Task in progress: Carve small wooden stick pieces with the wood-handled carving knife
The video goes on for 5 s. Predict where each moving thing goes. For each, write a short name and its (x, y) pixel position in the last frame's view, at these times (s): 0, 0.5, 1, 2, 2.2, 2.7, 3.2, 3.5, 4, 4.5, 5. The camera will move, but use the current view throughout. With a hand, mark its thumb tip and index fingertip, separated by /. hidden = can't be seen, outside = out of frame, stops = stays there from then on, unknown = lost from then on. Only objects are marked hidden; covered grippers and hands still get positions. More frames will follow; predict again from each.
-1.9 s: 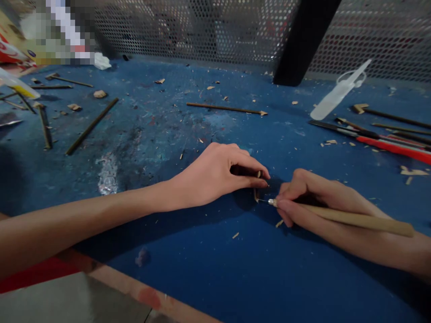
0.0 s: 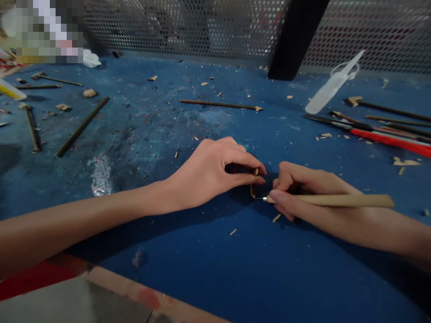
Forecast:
wood-handled carving knife: (325, 200) (333, 205) (330, 211) (329, 222) (330, 218) (322, 200) (330, 203) (327, 210) (332, 202) (324, 213) (334, 205)
right hand: (274, 206)/(285, 206) (278, 207)/(288, 209) (277, 212)/(286, 213) (279, 219)/(283, 218) (280, 217)/(285, 217) (272, 204)/(284, 204) (278, 208)/(286, 206) (277, 212)/(286, 213) (256, 188)/(269, 196) (276, 212)/(282, 215) (277, 205)/(289, 208)

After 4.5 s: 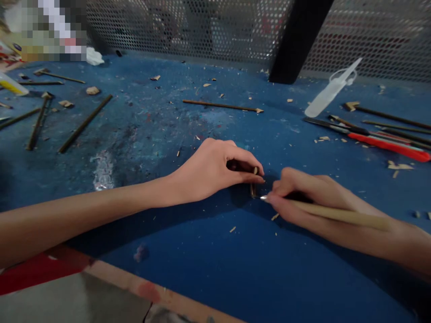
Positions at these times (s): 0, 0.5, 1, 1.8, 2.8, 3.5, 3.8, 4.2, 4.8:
wood-handled carving knife: (321, 211) (330, 203) (324, 210) (352, 172) (357, 177) (363, 177) (362, 174) (347, 180) (353, 186)
small wooden stick piece: (253, 185) (251, 183) (252, 185) (257, 181) (264, 177) (269, 184) (269, 185) (262, 182) (264, 184)
left hand: (264, 180)/(264, 176) (263, 178)/(263, 176) (265, 180)/(265, 177) (254, 184)/(260, 181) (255, 180)/(270, 174) (253, 184)/(273, 181) (252, 185)/(271, 181) (248, 178)/(262, 179) (252, 182)/(265, 179)
right hand: (274, 210)/(280, 212) (275, 203)/(287, 206) (271, 204)/(284, 211) (306, 154)/(309, 181) (305, 156)/(312, 185) (311, 155)/(318, 184) (310, 153)/(314, 182) (296, 161)/(311, 191) (297, 167)/(312, 195)

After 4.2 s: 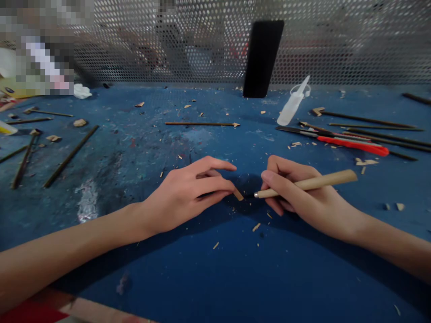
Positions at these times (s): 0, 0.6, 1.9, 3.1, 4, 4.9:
wood-handled carving knife: (303, 186) (306, 191) (302, 194) (317, 199) (307, 182) (298, 180)
small wooden stick piece: (237, 194) (238, 196) (239, 206) (241, 203) (239, 201) (238, 200)
left hand: (224, 192)/(236, 191) (228, 196)/(239, 191) (229, 203)/(239, 202) (233, 218)/(238, 211) (233, 200)/(239, 199) (234, 199)/(239, 197)
right hand: (260, 173)/(279, 198) (260, 179)/(279, 203) (254, 191)/(281, 208) (260, 183)/(288, 208) (256, 183)/(278, 202) (247, 185)/(273, 206)

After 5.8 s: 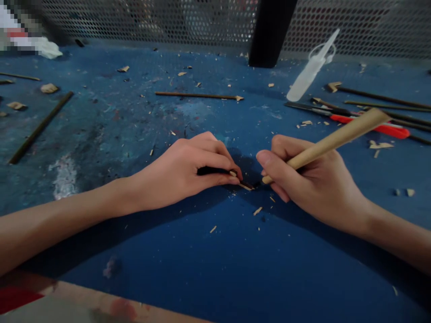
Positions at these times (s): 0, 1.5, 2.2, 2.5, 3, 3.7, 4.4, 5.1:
wood-handled carving knife: (319, 149) (307, 191) (297, 195) (315, 160) (306, 152) (325, 149) (319, 163) (335, 159)
small wooden stick piece: (241, 183) (248, 164) (250, 176) (228, 165) (238, 155) (245, 168) (240, 163) (233, 162)
left hand: (236, 181)/(243, 179) (232, 164)/(243, 158) (229, 179)/(244, 178) (235, 173)/(238, 162) (229, 160)/(239, 154) (230, 167)/(243, 165) (231, 167)/(242, 158) (237, 170)/(238, 157)
right hand: (258, 154)/(292, 181) (264, 173)/(253, 171) (262, 174)/(254, 181) (274, 144)/(260, 145) (281, 141)/(269, 135) (281, 146)/(277, 162) (265, 156)/(274, 165) (273, 147)/(281, 168)

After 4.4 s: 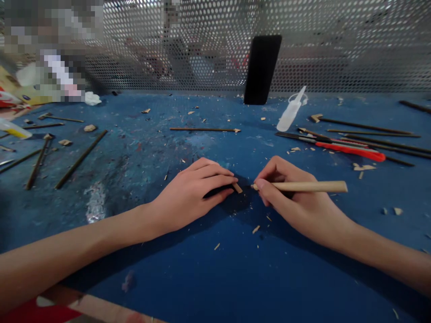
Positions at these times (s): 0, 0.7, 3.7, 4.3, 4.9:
wood-handled carving knife: (296, 187) (304, 185) (278, 186) (351, 178) (277, 221)
small wooden stick piece: (236, 187) (230, 187) (244, 194) (244, 202) (248, 224)
left hand: (230, 190)/(238, 182) (235, 192)/(235, 182) (408, 108)/(384, 135) (238, 203)/(251, 199) (238, 227)/(246, 223)
right hand: (256, 182)/(263, 189) (259, 175)/(269, 191) (242, 195)/(256, 206) (308, 167)/(304, 196) (289, 151)/(339, 194)

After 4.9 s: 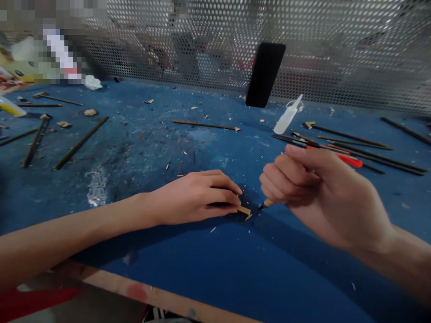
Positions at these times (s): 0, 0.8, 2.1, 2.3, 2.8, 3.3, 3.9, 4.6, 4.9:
wood-handled carving knife: (269, 203) (251, 211) hidden hidden hidden (272, 216) (251, 210) (247, 211) (246, 210)
left hand: (235, 211)/(241, 209) (234, 210)/(241, 210) (245, 211)/(246, 197) (244, 211)/(247, 199) (240, 209)/(247, 206) (239, 205)/(244, 199) (239, 205)/(246, 200) stops
right hand: (284, 145)/(319, 183) (277, 200)/(314, 224) (274, 174)/(308, 194) (272, 178)/(310, 202) (273, 174)/(307, 203) (300, 178)/(354, 219) (270, 171)/(312, 206) (260, 178)/(304, 207) (258, 178)/(308, 209)

